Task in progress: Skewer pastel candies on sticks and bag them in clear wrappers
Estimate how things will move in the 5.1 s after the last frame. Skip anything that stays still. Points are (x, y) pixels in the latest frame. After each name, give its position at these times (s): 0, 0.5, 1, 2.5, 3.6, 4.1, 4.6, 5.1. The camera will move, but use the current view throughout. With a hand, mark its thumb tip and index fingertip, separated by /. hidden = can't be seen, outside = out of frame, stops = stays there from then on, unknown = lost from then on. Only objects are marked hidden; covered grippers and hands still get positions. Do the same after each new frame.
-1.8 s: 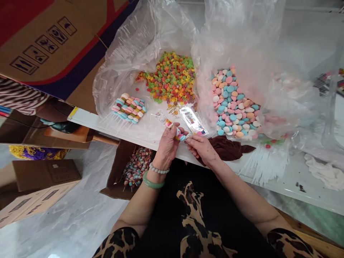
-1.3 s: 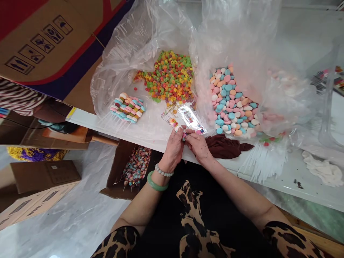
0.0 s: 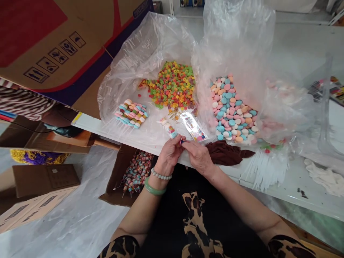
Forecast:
pastel candy skewer in clear wrapper: (170, 130) (171, 129) (142, 136) (153, 127) (166, 127) (179, 177) (179, 121) (174, 151)
gold twist tie: hidden hidden hidden hidden (160, 137) (164, 136) (169, 135) hidden
left hand: (181, 134)/(181, 138) (174, 137)/(177, 145) (150, 134)/(157, 134) (151, 136)/(153, 141) (164, 136)/(164, 143) (170, 161)/(165, 164) (167, 138)/(169, 134) (170, 160)/(172, 154)
right hand: (188, 149)/(180, 148) (173, 144)/(179, 154) (161, 146)/(159, 143) (179, 123)/(177, 125) (168, 138)/(169, 139) (171, 164)/(173, 167) (170, 135)/(173, 142) (173, 153)/(176, 155)

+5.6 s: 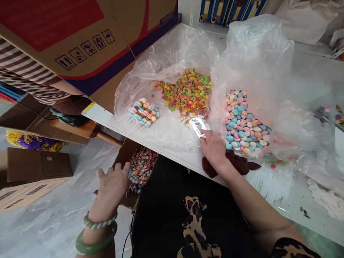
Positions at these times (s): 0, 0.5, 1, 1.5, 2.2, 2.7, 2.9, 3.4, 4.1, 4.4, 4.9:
clear printed candy wrapper: (199, 128) (203, 131) (169, 146) (130, 155) (140, 147) (139, 140) (136, 139) (137, 138) (161, 144) (151, 143) (156, 143)
pastel candy skewer: hidden hidden hidden (150, 122) (168, 126) (156, 99) (153, 95) (152, 92) (165, 126) (174, 142) (173, 144)
left hand: (133, 173)/(133, 167) (183, 152)/(184, 154) (168, 143)/(169, 145) (136, 154)/(135, 152) (141, 144)/(142, 145) (145, 140)/(145, 141) (145, 141)/(142, 142) (146, 138)/(140, 139) (169, 137)/(171, 138) (155, 130)/(157, 131) (164, 134)/(165, 133)
right hand: (200, 139)/(200, 138) (216, 128)/(213, 130) (175, 142)/(175, 145) (150, 138)/(146, 135) (177, 136)/(178, 140) (161, 107)/(162, 109) (157, 106)/(157, 106) (154, 103)/(157, 104) (169, 137)/(173, 142) (187, 151)/(185, 153) (186, 155)/(183, 155)

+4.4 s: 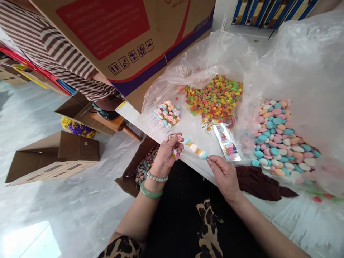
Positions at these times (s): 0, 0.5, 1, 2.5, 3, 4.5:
clear printed candy wrapper: (173, 146) (179, 146) (180, 148) (186, 149) (190, 150) (178, 140)
pastel candy skewer: (196, 149) (194, 150) (193, 154) (197, 144) (201, 139) (199, 151)
left hand: (179, 134)/(180, 135) (187, 139)/(187, 137) (187, 141)/(189, 142) (184, 139)/(190, 137) (197, 148)/(193, 151) (174, 137)/(176, 140)
right hand: (209, 161)/(207, 162) (207, 164)/(204, 163) (202, 165)/(199, 165) (199, 160)/(201, 160) (205, 155)/(207, 157) (211, 164)/(209, 168)

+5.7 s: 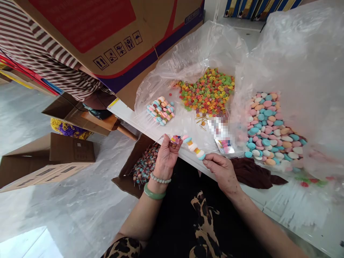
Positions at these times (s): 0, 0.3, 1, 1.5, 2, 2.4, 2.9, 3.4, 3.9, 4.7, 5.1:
clear printed candy wrapper: (171, 140) (174, 140) (184, 144) (191, 147) (177, 139) (176, 140) (178, 141) (182, 143) (194, 139) (189, 141) (190, 142)
pastel candy skewer: (193, 147) (193, 153) (200, 136) (209, 130) (201, 147) (197, 148) (192, 150) (190, 150) (196, 142) (192, 145) (193, 146)
left hand: (166, 135)/(169, 138) (169, 133)/(173, 138) (184, 141)/(183, 144) (193, 144)/(192, 145) (173, 134)/(178, 137) (174, 134)/(175, 137) (180, 139)/(184, 142) (185, 142)/(187, 143) (199, 149)/(201, 150) (192, 138)/(195, 142) (191, 139)/(195, 141)
right hand: (204, 161)/(204, 164) (204, 164)/(205, 169) (206, 153)/(207, 155) (213, 145)/(215, 146) (211, 160)/(210, 163) (215, 160)/(210, 163) (208, 161)/(205, 165) (201, 163)/(203, 164) (204, 154)/(202, 158) (201, 158)/(199, 161) (200, 156)/(203, 161)

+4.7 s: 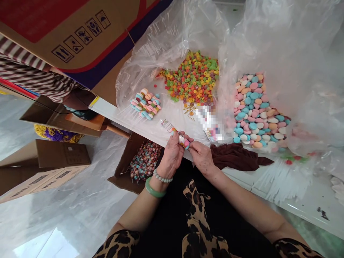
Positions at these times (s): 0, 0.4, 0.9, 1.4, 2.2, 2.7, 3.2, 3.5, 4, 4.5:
clear printed candy wrapper: (176, 133) (176, 134) (179, 136) (172, 132) (176, 133) (171, 132) (170, 135) (177, 138) (188, 132) (168, 127)
pastel candy skewer: (179, 136) (179, 137) (182, 137) (172, 132) (175, 132) (171, 132) (170, 135) (177, 138) (188, 132) (168, 129)
left hand: (177, 130)/(181, 134) (176, 130)/(181, 132) (181, 133)/(187, 137) (182, 135)/(181, 133) (190, 140)/(191, 140) (184, 136)/(189, 137) (179, 136)/(185, 138) (193, 141)/(197, 139) (189, 144)/(190, 151) (164, 136)/(164, 144)
right hand: (189, 148)/(188, 151) (188, 147)/(191, 151) (191, 144)/(192, 150) (187, 147)/(186, 152) (193, 145)/(188, 137) (187, 145)/(187, 148) (184, 152)/(181, 148) (191, 144)/(189, 151) (184, 134)/(186, 132) (192, 118)/(190, 120)

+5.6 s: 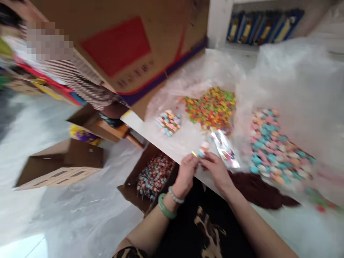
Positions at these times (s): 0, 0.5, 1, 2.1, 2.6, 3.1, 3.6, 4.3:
clear printed candy wrapper: (204, 148) (218, 168) (209, 153) hidden hidden hidden hidden hidden
pastel candy skewer: (204, 149) (217, 169) (208, 153) hidden hidden hidden hidden hidden
clear printed candy wrapper: hidden hidden hidden (224, 145) (228, 148) (211, 151) (176, 149) (152, 148)
left hand: (202, 156)/(197, 165) (209, 174)/(210, 174) (210, 168)/(212, 166) (162, 178)/(163, 174) (212, 167)/(211, 169) (219, 158)/(218, 156) (175, 147)/(178, 150) (152, 146)/(152, 147)

